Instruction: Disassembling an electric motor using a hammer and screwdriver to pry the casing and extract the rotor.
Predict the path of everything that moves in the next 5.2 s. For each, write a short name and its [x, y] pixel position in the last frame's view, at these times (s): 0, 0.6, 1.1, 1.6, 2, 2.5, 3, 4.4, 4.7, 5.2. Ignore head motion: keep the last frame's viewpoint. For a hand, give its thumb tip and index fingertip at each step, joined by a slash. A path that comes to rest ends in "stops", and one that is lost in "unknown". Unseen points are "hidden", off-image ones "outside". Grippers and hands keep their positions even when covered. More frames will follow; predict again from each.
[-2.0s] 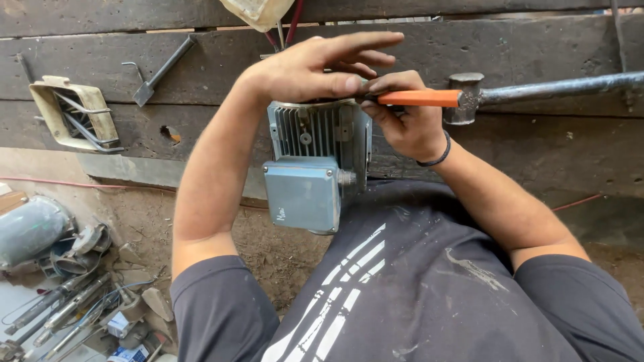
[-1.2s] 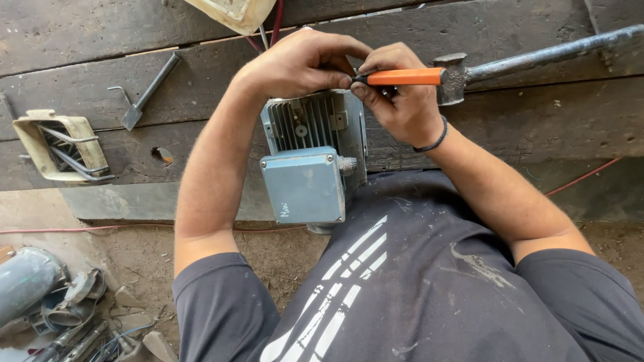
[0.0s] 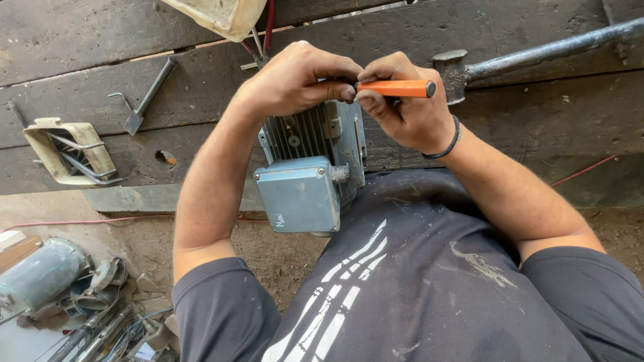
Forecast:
orange-handled chisel: [393, 88] [392, 85] [404, 85] [414, 77] [406, 61] [406, 62] [408, 67] hidden [354, 16] [354, 16]
steel-handled hammer: [503, 64] [504, 65] [525, 94] [548, 99] [554, 100] [549, 100] [544, 95] [474, 78] [479, 75] [479, 75]
left hand: [356, 97]/[365, 81] [355, 91]/[364, 77] [354, 92]/[366, 79] [356, 89]/[366, 78] [356, 80]/[368, 66] [355, 83]/[367, 72] [355, 84]/[368, 72] unknown
right hand: [361, 101]/[365, 72] [480, 77]/[484, 58] [520, 128]/[511, 103] [536, 134]/[525, 109] [542, 131]/[533, 99] [535, 131]/[524, 98] [524, 129]/[519, 92] [400, 84]/[396, 68] [312, 92]/[304, 51] [309, 84]/[302, 52]

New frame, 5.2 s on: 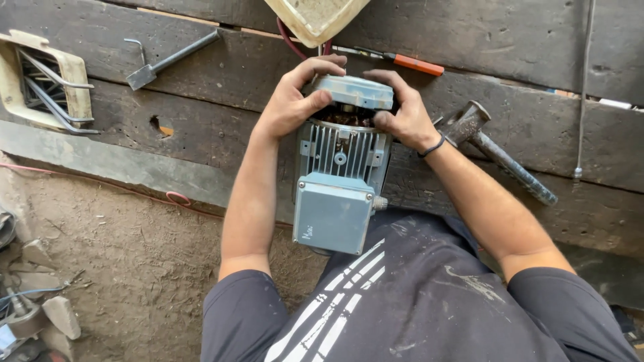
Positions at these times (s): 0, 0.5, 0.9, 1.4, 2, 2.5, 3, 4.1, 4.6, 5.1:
left hand: [332, 94]/[343, 73] [335, 93]/[346, 73] [354, 69]/[352, 72] [343, 77]/[351, 76] [335, 105]/[345, 69] [336, 93]/[348, 61] [332, 83]/[348, 49] [333, 91]/[345, 69] [326, 82]/[345, 64] [323, 90]/[344, 68]
right hand: [377, 109]/[365, 76] [373, 110]/[368, 76] [374, 103]/[371, 77] [371, 116]/[373, 82] [394, 109]/[381, 65] [388, 111]/[372, 81] [391, 111]/[375, 80] [371, 96]/[356, 68] [365, 86]/[351, 64] [367, 83]/[353, 63]

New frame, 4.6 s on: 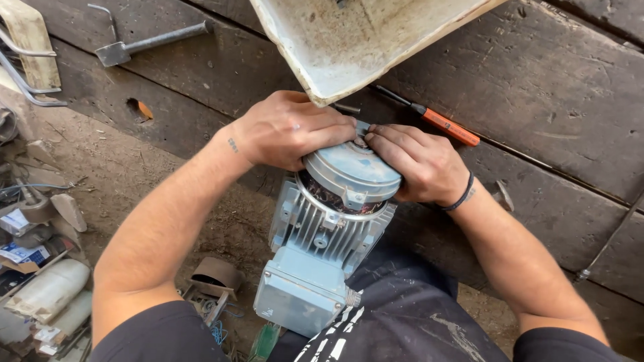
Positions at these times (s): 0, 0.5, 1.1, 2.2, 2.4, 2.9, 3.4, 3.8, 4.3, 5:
round blue motor end cover: [353, 169] [357, 165] [393, 138] outside outside [442, 298] [435, 267] stops
left hand: [330, 144]/[356, 133] [325, 150]/[355, 135] [355, 116]/[384, 98] outside outside [430, 293]/[439, 284] [399, 274]/[435, 271] [419, 279]/[436, 269] [415, 281]/[428, 267] [416, 279]/[431, 273]
right hand: [371, 175]/[363, 139] [375, 174]/[366, 139] [411, 136]/[415, 104] outside outside [459, 314]/[450, 302] [442, 296]/[442, 281] [446, 297]/[439, 280] [439, 294]/[441, 280] [446, 290]/[444, 284]

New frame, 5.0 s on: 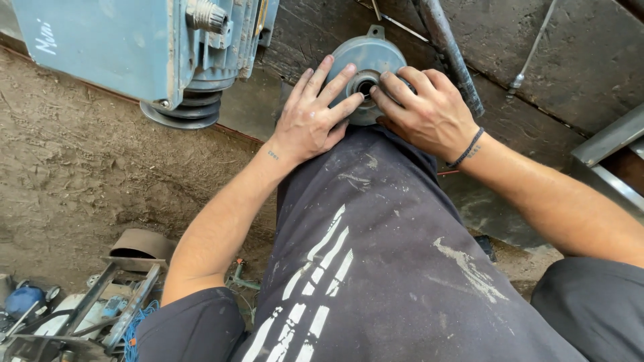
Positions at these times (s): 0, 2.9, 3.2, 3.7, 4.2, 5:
L-shaped hex key: [376, 10] [376, 10] [376, 10] hidden hidden [142, 116]
left hand: [345, 117]/[361, 95] outside outside outside [77, 52]/[95, 44] [108, 136]/[139, 119]
right hand: [378, 108]/[375, 90] [408, 126]/[408, 122] [349, 75]/[361, 54] [349, 19]/[359, 41] unknown

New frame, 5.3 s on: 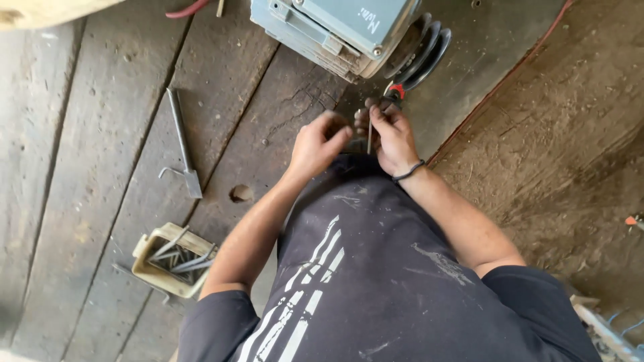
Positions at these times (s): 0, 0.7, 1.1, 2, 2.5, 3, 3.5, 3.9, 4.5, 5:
blue electric motor: [342, 28] [342, 28] [342, 28] [339, 41] [341, 42] [344, 47] [340, 47] [336, 51] [356, 56] [356, 56]
L-shaped hex key: [370, 131] [355, 132] [357, 117] [353, 107] [356, 91] [356, 87] [361, 92] [366, 91] stops
left hand: [355, 131]/[351, 122] [354, 105]/[355, 107] [354, 100]/[362, 92] outside [231, 16]/[236, 22] [204, 45]/[209, 48] [208, 46]/[213, 47] [271, 12]/[279, 10] [330, 133]/[335, 130] [362, 87]/[372, 88]
right hand: [371, 106]/[367, 106] [360, 114]/[358, 112] [367, 91]/[362, 93] [372, 86]/[363, 97] [367, 78]/[360, 92] [375, 77]/[349, 103] [355, 92]/[359, 86] [373, 77]/[375, 93] [366, 88]/[372, 88] [365, 109]/[365, 91]

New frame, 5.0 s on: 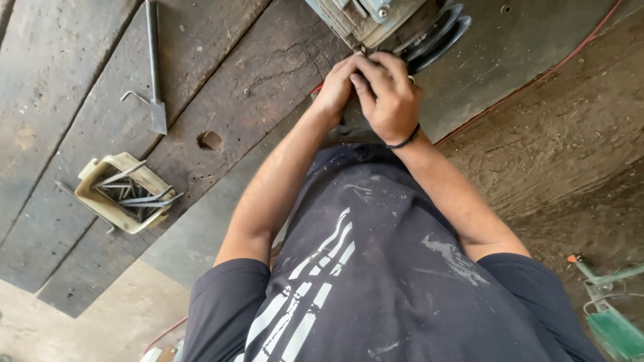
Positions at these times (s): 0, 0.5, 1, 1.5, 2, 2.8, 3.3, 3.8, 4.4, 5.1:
L-shaped hex key: [366, 57] [365, 60] [372, 73] [376, 74] [378, 74] [380, 77] [375, 72] [375, 75] [372, 70] [377, 70]
left hand: [363, 55]/[374, 60] [370, 59]/[367, 71] [365, 65]/[373, 67] [364, 62]/[368, 68] [377, 68]/[381, 73] [373, 67]/[367, 79] [367, 69]/[377, 63] [369, 70]/[374, 64] [365, 68]/[372, 65] [365, 69]/[368, 66]
right hand: [357, 77]/[362, 57] [363, 64]/[375, 72] [386, 86]/[386, 88] [393, 80]/[386, 88] [383, 101]/[381, 92] [392, 93]/[393, 84] [385, 86]/[383, 74] [375, 92]/[389, 79] [379, 80]/[390, 83] [379, 81]/[395, 80]

